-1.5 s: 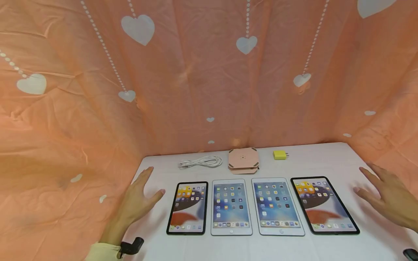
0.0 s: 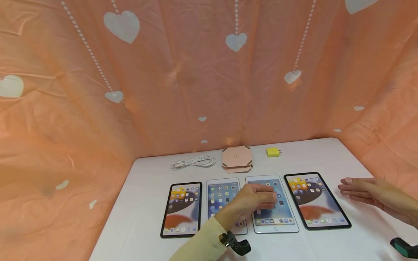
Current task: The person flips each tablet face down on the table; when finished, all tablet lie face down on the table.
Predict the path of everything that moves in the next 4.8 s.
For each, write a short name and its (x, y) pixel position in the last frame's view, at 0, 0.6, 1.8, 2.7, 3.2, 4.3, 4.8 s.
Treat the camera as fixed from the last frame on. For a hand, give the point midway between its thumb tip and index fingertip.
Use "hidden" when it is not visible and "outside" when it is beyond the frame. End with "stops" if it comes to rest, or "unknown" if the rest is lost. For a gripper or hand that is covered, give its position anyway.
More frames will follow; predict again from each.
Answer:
large gray tablet with black bezel: (316, 200) (316, 200) (342, 193) (317, 193) (309, 193) (320, 199) (320, 199)
left hand: (273, 193) (288, 188) (308, 180) (307, 163) (291, 169) (274, 177) (241, 179)
right hand: (343, 183) (338, 185) (353, 173) (317, 172) (320, 183) (331, 180) (309, 179)

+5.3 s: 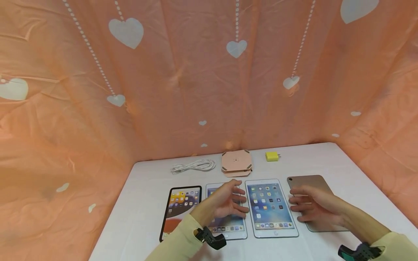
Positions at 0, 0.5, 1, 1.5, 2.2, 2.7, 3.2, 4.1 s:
gold tablet with white bezel: (271, 207) (273, 207) (297, 203) (298, 201) (282, 202) (271, 204) (267, 207) (275, 207)
left hand: (242, 188) (250, 189) (268, 193) (273, 179) (273, 172) (256, 177) (243, 183) (252, 190)
right hand: (291, 188) (287, 189) (305, 178) (306, 175) (278, 178) (274, 185) (278, 190) (285, 190)

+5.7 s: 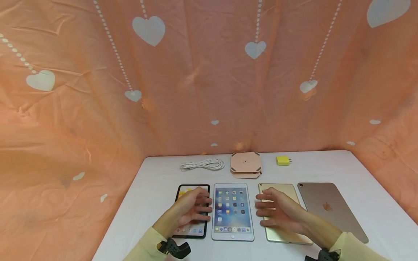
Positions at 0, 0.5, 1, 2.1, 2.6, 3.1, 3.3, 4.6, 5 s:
gold tablet with white bezel: (233, 211) (233, 211) (236, 211) (257, 208) (248, 207) (238, 208) stops
left hand: (206, 194) (210, 193) (219, 192) (238, 184) (240, 178) (225, 181) (217, 182) (218, 193) (208, 191)
right hand: (257, 195) (251, 196) (252, 193) (263, 185) (249, 184) (242, 189) (246, 192) (252, 196) (249, 191)

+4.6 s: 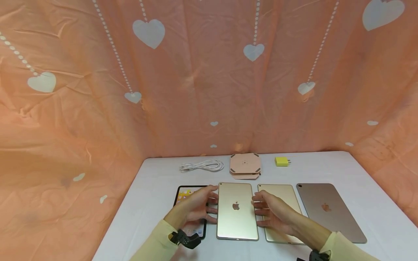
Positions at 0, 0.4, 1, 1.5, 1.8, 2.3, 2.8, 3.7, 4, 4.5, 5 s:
small gray tablet with black bezel: (189, 212) (189, 212) (189, 212) (189, 212) (189, 212) (198, 208) (215, 204) (200, 204) (195, 204) (189, 205) (192, 209)
left hand: (217, 193) (207, 192) (167, 194) (166, 194) (170, 195) (183, 195) (200, 191) (197, 176) (188, 177) (176, 184) (175, 196)
right hand: (251, 196) (248, 191) (223, 194) (210, 198) (207, 198) (211, 192) (221, 188) (200, 183) (201, 185) (206, 195) (207, 197)

